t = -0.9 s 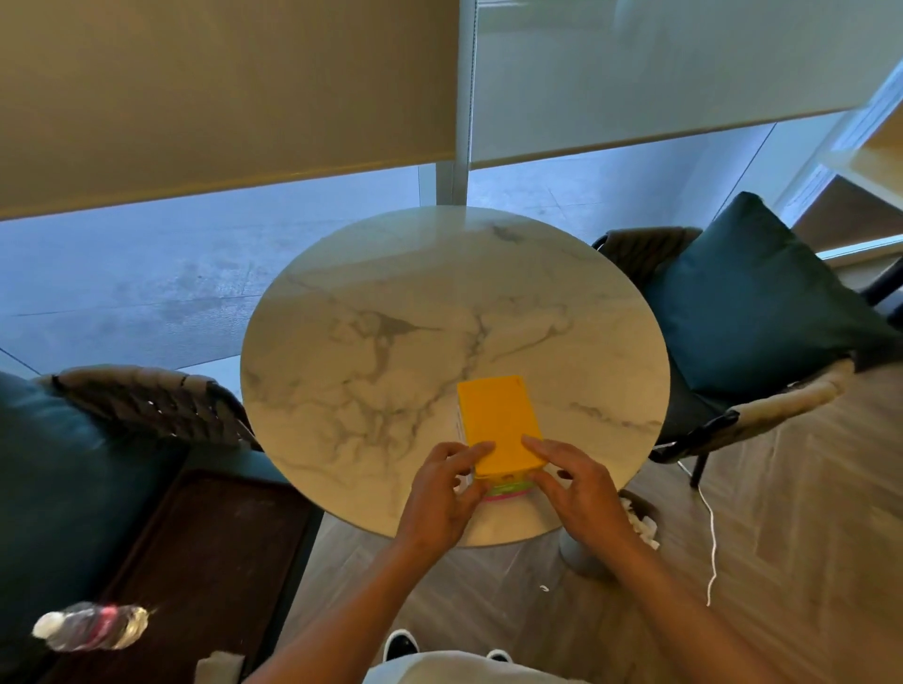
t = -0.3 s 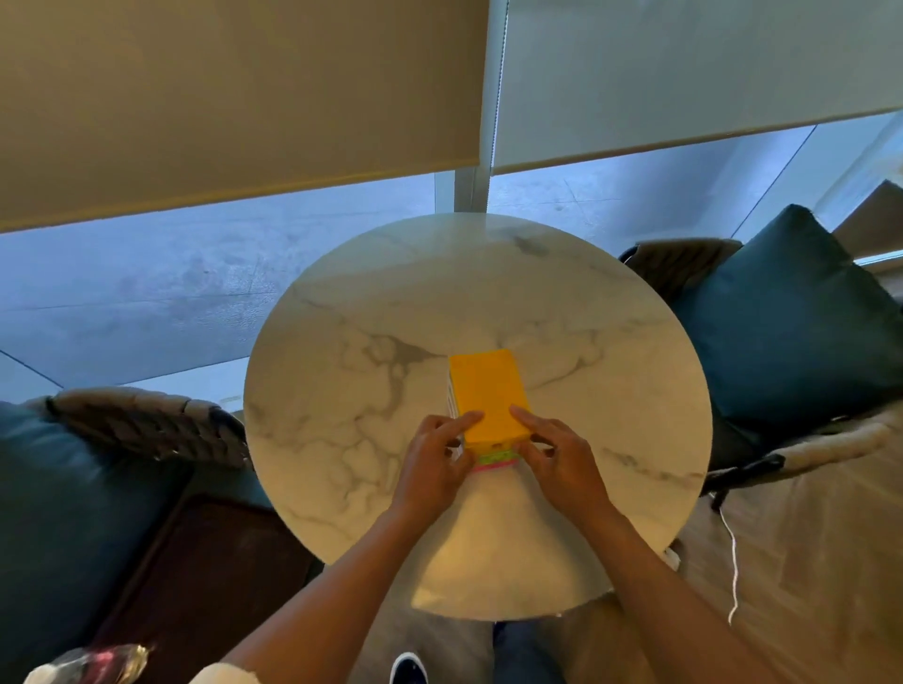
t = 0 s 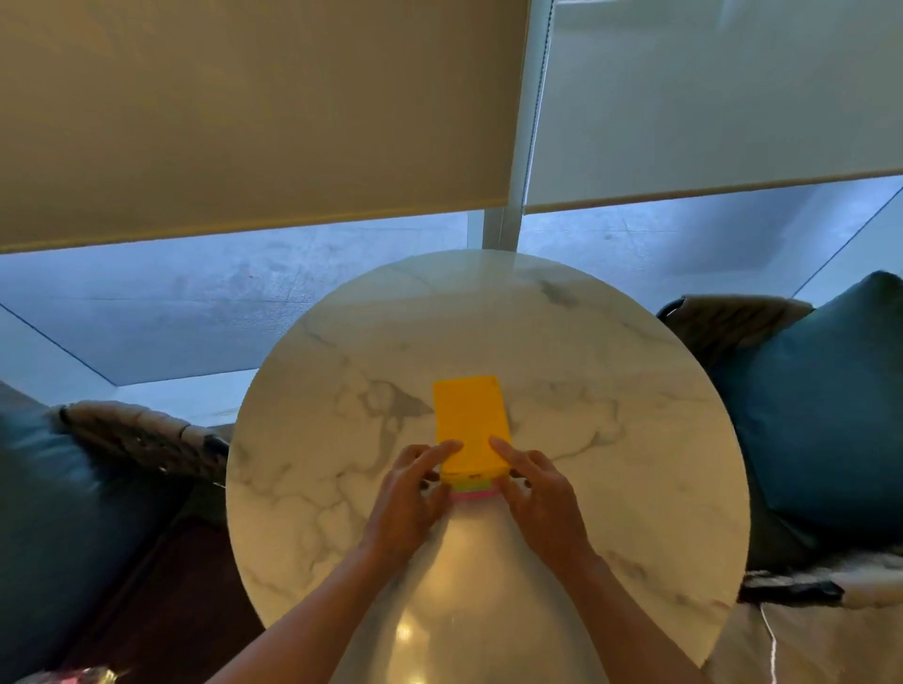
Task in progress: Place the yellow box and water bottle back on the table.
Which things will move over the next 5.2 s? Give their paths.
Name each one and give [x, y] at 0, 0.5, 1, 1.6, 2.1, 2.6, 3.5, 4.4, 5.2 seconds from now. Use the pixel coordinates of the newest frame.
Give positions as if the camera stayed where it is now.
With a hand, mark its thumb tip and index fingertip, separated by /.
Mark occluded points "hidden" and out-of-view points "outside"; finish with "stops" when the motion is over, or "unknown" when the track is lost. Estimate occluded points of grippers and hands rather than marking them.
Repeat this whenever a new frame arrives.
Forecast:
yellow box with green and pink drawers: [471, 433] [466, 363] [459, 308] [448, 281] stops
small water bottle with pink label: [78, 677] [78, 677] [78, 677] [78, 677] [78, 677] [78, 677] [78, 677] outside [169, 517]
left hand: [444, 488]/[460, 442] [449, 403]/[461, 356] [441, 334]/[454, 295] [431, 300]/[437, 266] [439, 305]/[438, 264] [423, 347]/[412, 313] outside outside/[12, 671] [127, 518]/[115, 487]
right hand: [496, 476]/[497, 428] [496, 390]/[491, 351] [485, 329]/[477, 294] [473, 298]/[464, 267] [476, 298]/[463, 264] [474, 343]/[472, 298] [154, 616]/[152, 584] outside/[46, 649] [82, 556]/[137, 499]

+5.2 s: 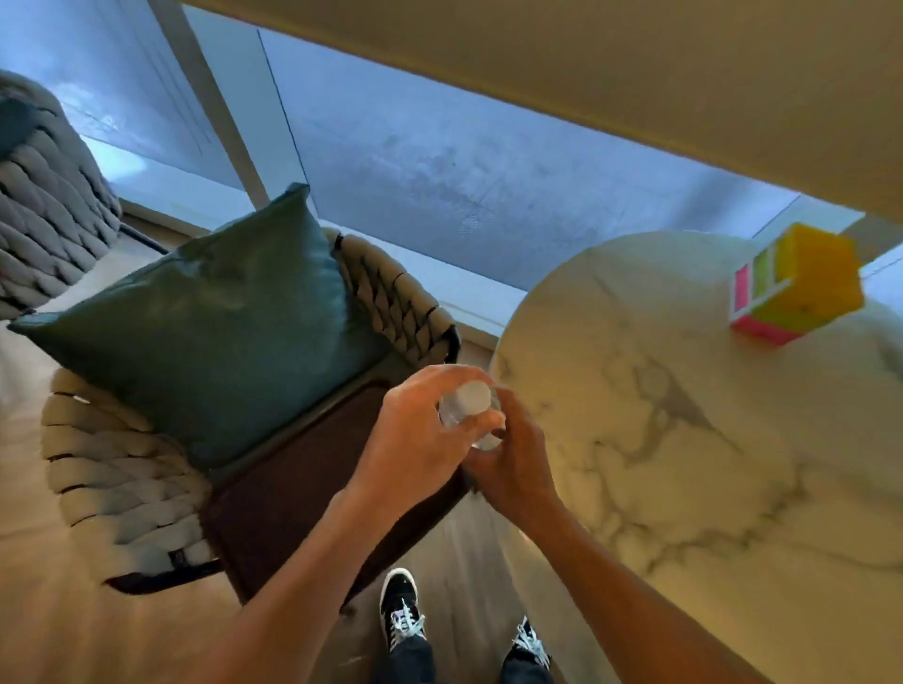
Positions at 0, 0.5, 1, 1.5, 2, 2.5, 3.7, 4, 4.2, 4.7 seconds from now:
yellow box with green and pink drawers: [797, 285] [797, 285] [797, 285] [791, 275] [751, 277] [738, 273] [742, 274] [741, 273] [742, 274] [727, 284]
small water bottle with pink label: [474, 413] [812, 463] [901, 501] [855, 496] [838, 472] [841, 327] [823, 265] stops
left hand: [499, 417]/[491, 378] [887, 485]/[888, 450] outside [901, 333]/[889, 317] [865, 302]/[846, 271] [849, 297]/[827, 270] [854, 291]/[828, 281] [853, 291]/[828, 281] [855, 292]/[829, 280] [821, 270]/[777, 233]
right hand: [439, 427]/[466, 385] [771, 480]/[807, 440] [849, 511]/[896, 481] [842, 507]/[872, 473] [816, 483]/[863, 454] [818, 345]/[845, 336] [797, 287]/[822, 276] [799, 287]/[821, 274] [799, 286]/[823, 275] [814, 287]/[833, 268]

